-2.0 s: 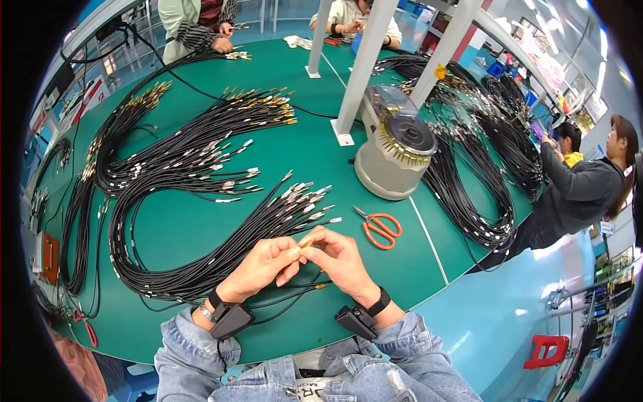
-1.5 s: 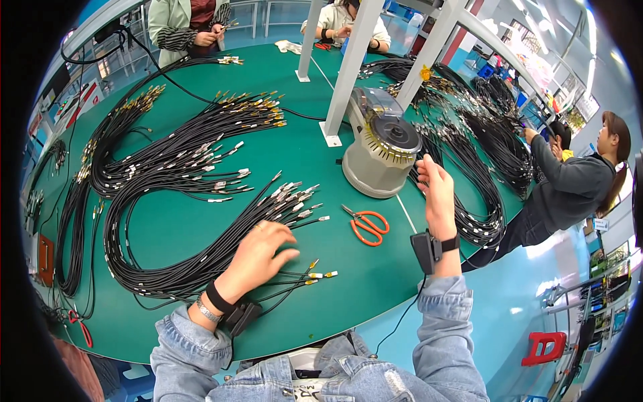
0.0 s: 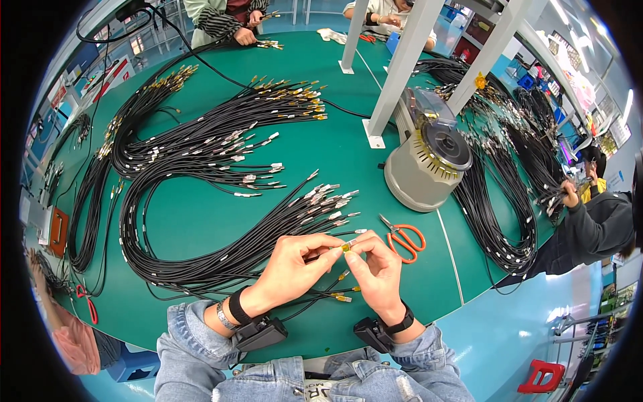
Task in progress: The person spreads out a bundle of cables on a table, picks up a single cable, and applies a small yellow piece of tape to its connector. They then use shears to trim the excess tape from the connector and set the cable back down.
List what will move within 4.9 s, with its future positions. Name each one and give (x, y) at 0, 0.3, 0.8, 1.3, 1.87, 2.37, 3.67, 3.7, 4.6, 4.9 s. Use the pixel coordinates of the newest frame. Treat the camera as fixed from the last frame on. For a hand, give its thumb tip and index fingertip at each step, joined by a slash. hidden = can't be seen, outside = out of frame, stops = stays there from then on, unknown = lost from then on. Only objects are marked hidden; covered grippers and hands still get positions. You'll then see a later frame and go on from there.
orange-handled shears: (403, 238) (403, 238) (403, 238) (403, 238) (403, 238) (403, 238) (401, 279) (398, 281) (383, 279) (383, 279)
black cable with metal connector: (337, 249) (337, 249) (337, 249) (339, 250) (338, 249) (336, 249) (342, 268) (343, 269) (334, 274) (334, 273)
small yellow tape piece: (347, 247) (346, 247) (346, 247) (348, 249) (346, 250) (344, 252) (351, 273) (351, 274) stops
left hand: (338, 253)/(343, 245) (338, 252)/(343, 247) (339, 252)/(345, 249) (340, 253)/(344, 249) (338, 255)/(336, 252) (337, 254)/(335, 252) (338, 272)/(339, 266) (339, 274)/(339, 268) (340, 280)/(336, 276) (340, 280)/(336, 275)
right hand: (346, 258)/(349, 256) (345, 257)/(348, 256) (346, 256)/(349, 257) (347, 256)/(349, 254) (346, 258)/(347, 254) (383, 244)/(382, 236) (401, 282)/(396, 250) (398, 289)/(390, 258) (388, 291)/(375, 262) (386, 288)/(378, 262)

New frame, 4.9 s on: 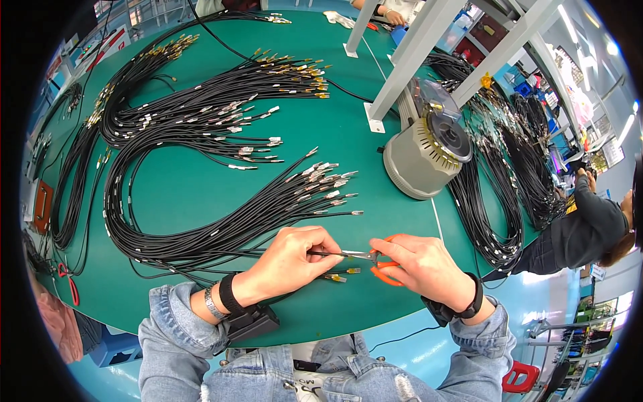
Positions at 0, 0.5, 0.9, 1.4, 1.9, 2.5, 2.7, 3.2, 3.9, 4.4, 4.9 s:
orange-handled shears: (383, 261) (387, 223) (405, 225) stops
black cable with metal connector: (332, 253) (338, 241) (342, 229) (337, 221) (332, 227) (332, 232) (332, 232) (333, 235) (335, 246) (325, 248) (337, 244)
small yellow tape piece: (346, 257) (350, 245) (344, 236) (338, 227) (337, 227) (339, 231) (339, 232) (338, 234) (338, 247) (330, 246) (341, 241)
left hand: (338, 261)/(334, 256) (334, 246)/(337, 236) (317, 232)/(338, 224) (321, 227)/(338, 216) (323, 230)/(330, 223) (329, 237)/(326, 235) (328, 238)/(327, 237) (328, 239)/(328, 244) (333, 242)/(331, 263) (321, 238)/(309, 266) (335, 246)/(331, 262)
right hand: (384, 272)/(378, 244) (393, 223)/(393, 213) (345, 245)/(344, 240) (337, 245)/(341, 237) (337, 241)/(340, 237) (337, 243)/(340, 239) (337, 243)/(340, 239) (338, 243)/(340, 240) (342, 242)/(343, 239) (335, 247)/(330, 236) (351, 246)/(348, 228)

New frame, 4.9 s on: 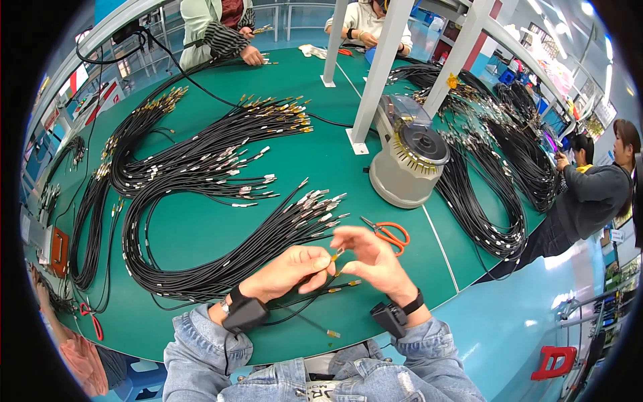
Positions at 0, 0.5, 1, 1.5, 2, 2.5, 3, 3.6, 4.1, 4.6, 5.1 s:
black cable with metal connector: hidden hidden hidden hidden (281, 221) (329, 246) (331, 250) (332, 251) (332, 252) (333, 253) (335, 244)
small yellow tape piece: hidden (432, 169) (423, 186) (383, 214) (383, 216) (344, 250) (342, 251) stops
left hand: (330, 261)/(329, 276) (306, 245)/(305, 237) (302, 246)/(298, 241) (282, 253)/(279, 247) (288, 238)/(282, 238) (333, 250)/(335, 242) (332, 255)/(334, 245) (333, 257)/(335, 249) (333, 258)/(333, 249) (333, 261)/(336, 248) (320, 254)/(331, 242)
right hand: (343, 258)/(338, 243) (440, 167)/(435, 171) (426, 188)/(423, 197) (385, 218)/(383, 225) (384, 221)/(383, 226) (345, 252)/(345, 256) (341, 255)/(342, 256) unknown

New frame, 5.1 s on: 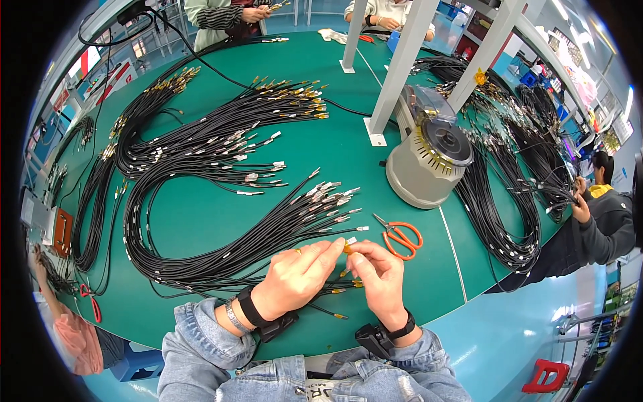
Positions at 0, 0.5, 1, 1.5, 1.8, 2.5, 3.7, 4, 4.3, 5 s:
black cable with metal connector: (345, 244) (339, 239) (342, 243) (338, 251) (339, 254) (338, 252) (340, 254) (340, 255) (341, 258) (334, 254)
left hand: (327, 254)/(340, 244) (329, 249)/(336, 239) (330, 249)/(338, 240) (335, 257)/(337, 245) (335, 261)/(340, 251) (335, 257)/(330, 258) (338, 257)/(333, 261) (335, 259)/(330, 265) (336, 260)/(333, 270) (332, 245)/(332, 271)

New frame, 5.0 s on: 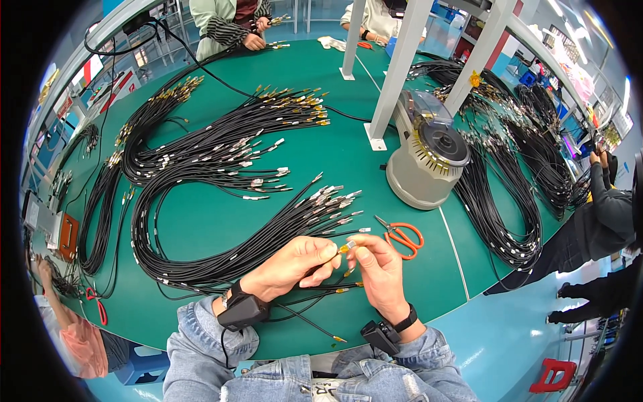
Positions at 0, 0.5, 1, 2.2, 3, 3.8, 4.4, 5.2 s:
black cable with metal connector: (338, 252) (350, 254) (347, 265) hidden hidden hidden hidden hidden
small yellow tape piece: (344, 249) (354, 253) (352, 262) hidden hidden hidden hidden hidden
small yellow tape piece: hidden hidden hidden hidden (453, 159) (363, 231) (354, 237) (355, 237)
left hand: (335, 244)/(336, 269) (349, 251)/(350, 266) (347, 267)/(347, 275) (300, 230)/(300, 224) (305, 224)/(303, 219) (344, 237)/(343, 230) (344, 242)/(346, 231) (345, 244)/(348, 232)
right hand: (356, 252)/(348, 245) (357, 255)/(353, 252) (360, 259)/(355, 256) (396, 244)/(396, 243) (460, 160)/(455, 170) (363, 242)/(366, 242) (353, 243)/(359, 245) (355, 242)/(358, 244)

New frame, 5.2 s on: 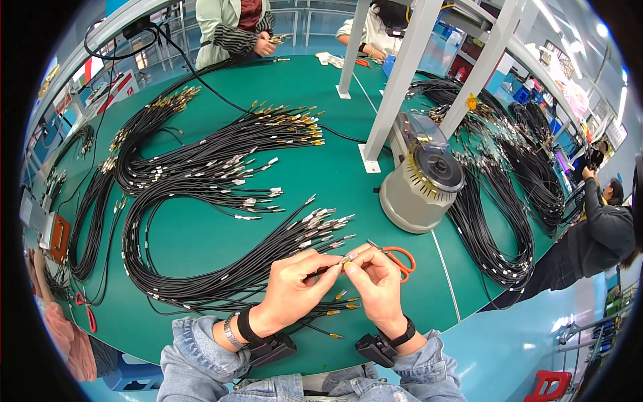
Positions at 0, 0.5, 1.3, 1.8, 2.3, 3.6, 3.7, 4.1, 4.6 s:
orange-handled shears: (396, 258) (396, 258) (396, 258) (396, 258) (396, 258) (387, 261) (384, 263) (396, 307) (378, 313)
black cable with metal connector: (339, 262) (339, 262) (338, 264) (338, 264) (337, 263) (340, 288) (340, 290) (336, 300) (334, 302)
small yellow tape piece: (347, 263) (346, 264) (345, 264) (346, 263) (347, 263) (355, 292) (353, 294) (348, 305) (345, 307)
left hand: (337, 270)/(340, 259) (336, 269)/(339, 257) (336, 270)/(339, 258) (337, 271)/(339, 262) (337, 269)/(336, 267) (332, 291)/(333, 287) (330, 295)/(332, 290) (328, 302)/(325, 298) (328, 307)/(326, 301)
right hand: (347, 268)/(349, 270) (348, 268)/(350, 270) (347, 268)/(349, 270) (346, 268)/(349, 270) (346, 275)/(348, 271) (403, 268)/(400, 252) (401, 269)/(395, 253) (391, 314)/(391, 277) (375, 324)/(369, 295)

